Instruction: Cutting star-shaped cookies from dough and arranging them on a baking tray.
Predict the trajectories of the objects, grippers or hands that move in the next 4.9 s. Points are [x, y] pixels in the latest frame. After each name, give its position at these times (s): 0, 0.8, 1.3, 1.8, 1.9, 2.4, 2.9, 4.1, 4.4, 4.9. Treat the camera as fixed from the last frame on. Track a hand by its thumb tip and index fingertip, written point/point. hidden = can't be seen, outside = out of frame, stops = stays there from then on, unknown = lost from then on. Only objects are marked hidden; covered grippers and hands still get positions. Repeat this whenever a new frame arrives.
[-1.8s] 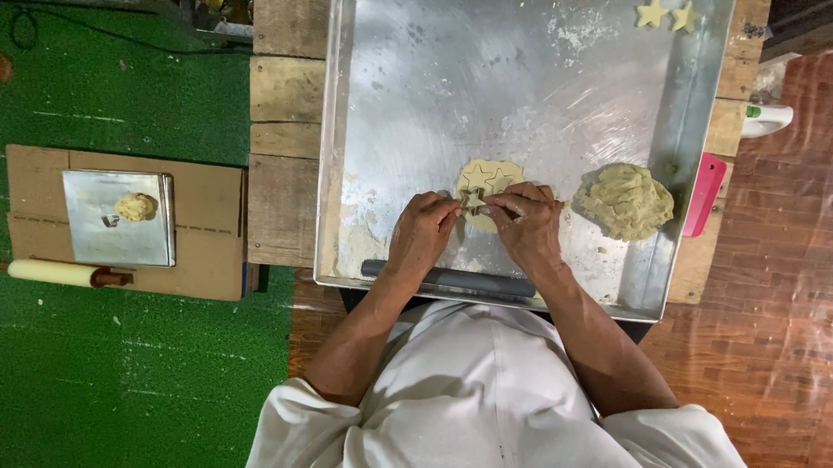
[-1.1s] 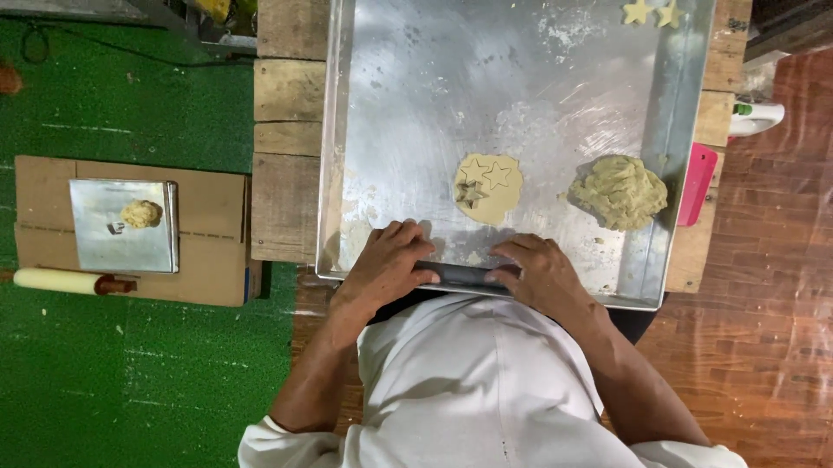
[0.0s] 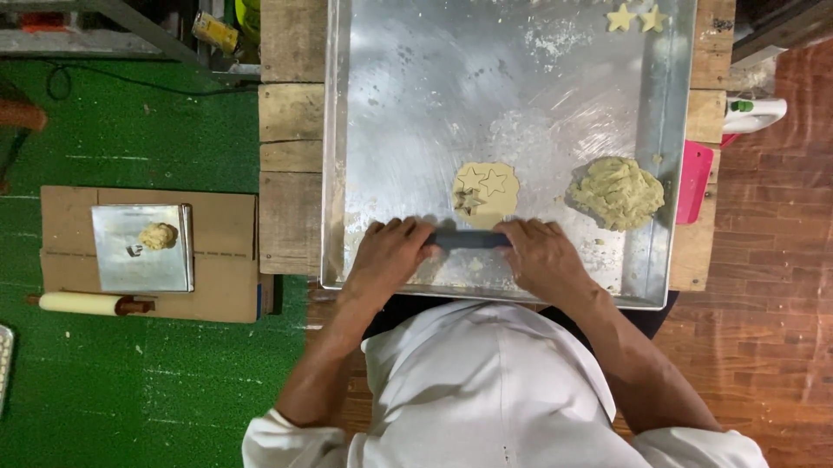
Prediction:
metal star cookie cutter: [467, 202] [467, 202] [467, 202] [467, 202] [467, 202] [467, 202] [467, 202] [464, 197] [509, 188] [506, 215]
dark gray rolling pin: [465, 239] [467, 207] [466, 202] [468, 186] [467, 186] [468, 201] [470, 206] [474, 260] [481, 263] [479, 264]
left hand: [434, 249]/[428, 234] [446, 217]/[426, 198] [447, 205]/[422, 195] [440, 162]/[423, 168] [439, 163]/[424, 166] [444, 194]/[438, 171] [445, 211]/[443, 182] [447, 261]/[445, 249] stops
right hand: [503, 246]/[500, 230] [500, 217]/[504, 202] [500, 201]/[501, 169] [505, 167]/[502, 131] [503, 168]/[501, 133] [502, 192]/[504, 156] [499, 205]/[505, 169] [486, 196]/[480, 200] [520, 193]/[517, 193] [521, 222]/[512, 219]

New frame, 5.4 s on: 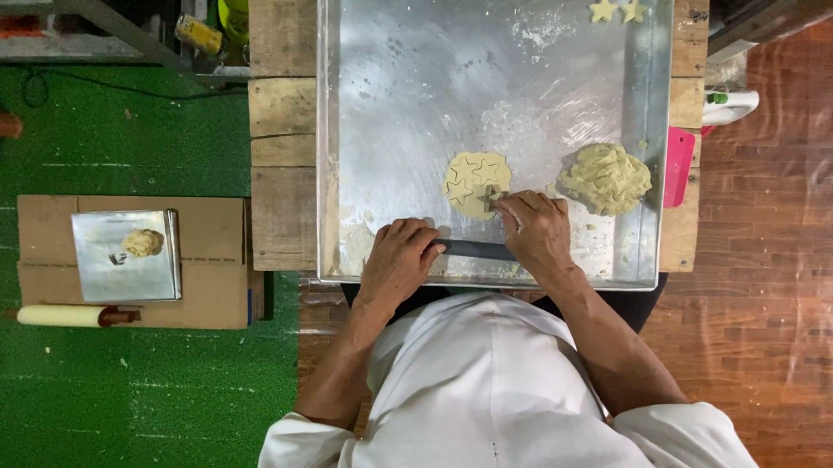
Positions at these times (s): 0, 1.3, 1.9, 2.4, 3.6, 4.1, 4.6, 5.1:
dark gray rolling pin: [471, 248] [473, 248] [472, 247] [471, 248] [486, 209] [483, 196] [485, 192] [483, 178]
left hand: [443, 248]/[439, 236] [443, 249]/[436, 237] [444, 254]/[439, 239] [444, 252]/[440, 236] [456, 214]/[433, 198] [458, 201]/[432, 187] [455, 185]/[433, 187] [443, 153]/[423, 179]
right hand: [502, 208]/[495, 205] [513, 216]/[508, 208] [506, 218]/[509, 200] [497, 213]/[502, 192] [531, 222]/[532, 202] [540, 180]/[529, 161] [541, 172]/[539, 129] [533, 153]/[533, 101]

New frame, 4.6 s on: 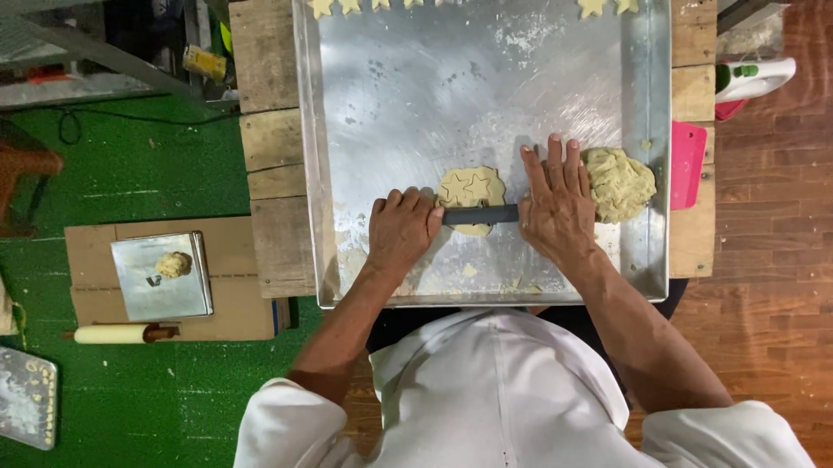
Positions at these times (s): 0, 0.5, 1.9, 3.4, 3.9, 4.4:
dark gray rolling pin: [476, 214] [475, 199] [474, 210] [469, 209] [474, 222] [473, 251]
left hand: [445, 209]/[425, 210] [431, 178]/[416, 202] [435, 195]/[420, 194] [435, 187]/[432, 154] [441, 211]/[435, 174] [439, 254]/[444, 238]
right hand: [533, 191]/[526, 148] [525, 169]/[520, 117] [524, 181]/[518, 128] [511, 170]/[509, 121] [516, 193]/[515, 145] [514, 237]/[523, 193]

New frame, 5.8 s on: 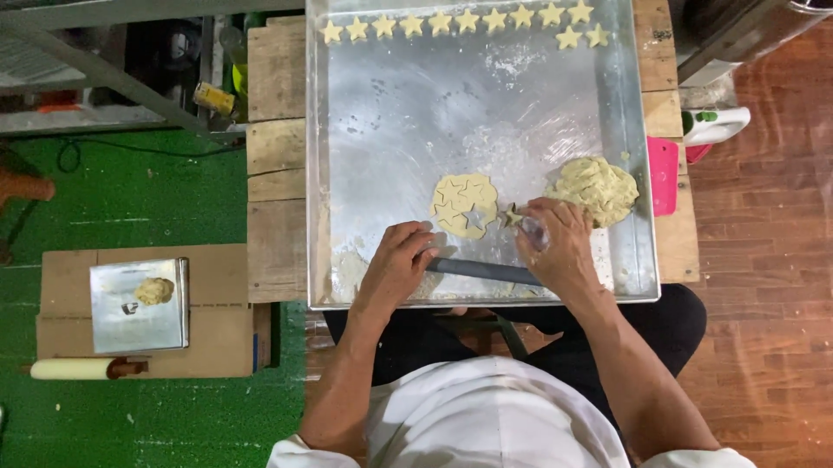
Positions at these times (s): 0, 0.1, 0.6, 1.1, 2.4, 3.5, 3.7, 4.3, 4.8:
metal star cookie cutter: [512, 216] [507, 222] [482, 237] [479, 241] [473, 249] [405, 211] stops
dough star: [512, 216] [506, 222] [483, 238] [481, 242] [483, 240] [488, 131] stops
left hand: [440, 248]/[435, 235] [445, 246]/[446, 235] [475, 239]/[479, 218] [478, 239]/[485, 227] [474, 247]/[484, 231] [396, 157]/[388, 141] [397, 139]/[391, 125] stops
right hand: [520, 231]/[524, 214] [515, 236]/[517, 218] [495, 247]/[499, 228] [498, 244]/[491, 233] [498, 240]/[497, 229] [498, 156]/[506, 140] [490, 155]/[499, 143] [526, 96]/[519, 89] [522, 111]/[503, 99]

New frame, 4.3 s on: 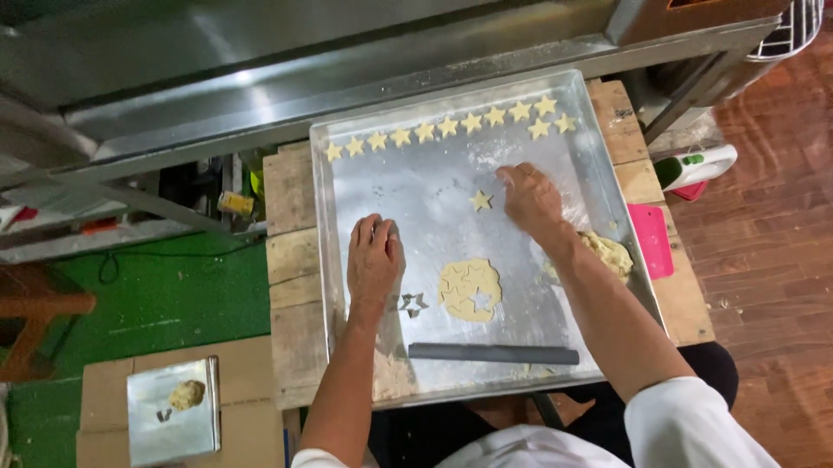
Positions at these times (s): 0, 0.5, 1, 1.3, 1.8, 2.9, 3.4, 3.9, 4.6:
dough star: [482, 200] [482, 200] [490, 185] [507, 158] [508, 138] stops
right hand: [508, 183]/[501, 177] [507, 196]/[488, 188] [503, 189]/[503, 189] [517, 170]/[520, 171] [521, 147]/[522, 145] [524, 147]/[524, 145] [522, 148]/[525, 144] [518, 171]/[518, 164] [481, 266]/[480, 263]

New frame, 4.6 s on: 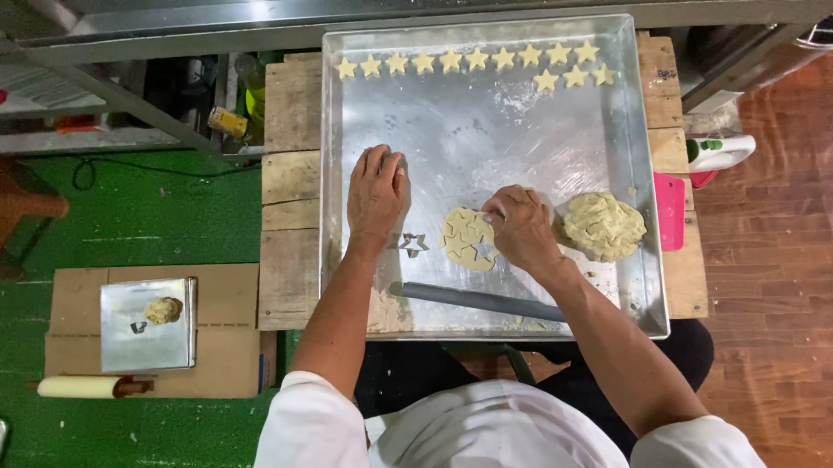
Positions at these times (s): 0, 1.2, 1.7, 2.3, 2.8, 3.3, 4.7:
flat dough sheet: [470, 238] [467, 243] [460, 243] [465, 244] [467, 244] [464, 248] [514, 279]
right hand: [489, 218]/[488, 215] [541, 246]/[524, 233] [466, 238]/[471, 242] [484, 241]/[481, 244] [491, 255]/[491, 231] [475, 233]/[473, 231] [516, 245]/[512, 233]

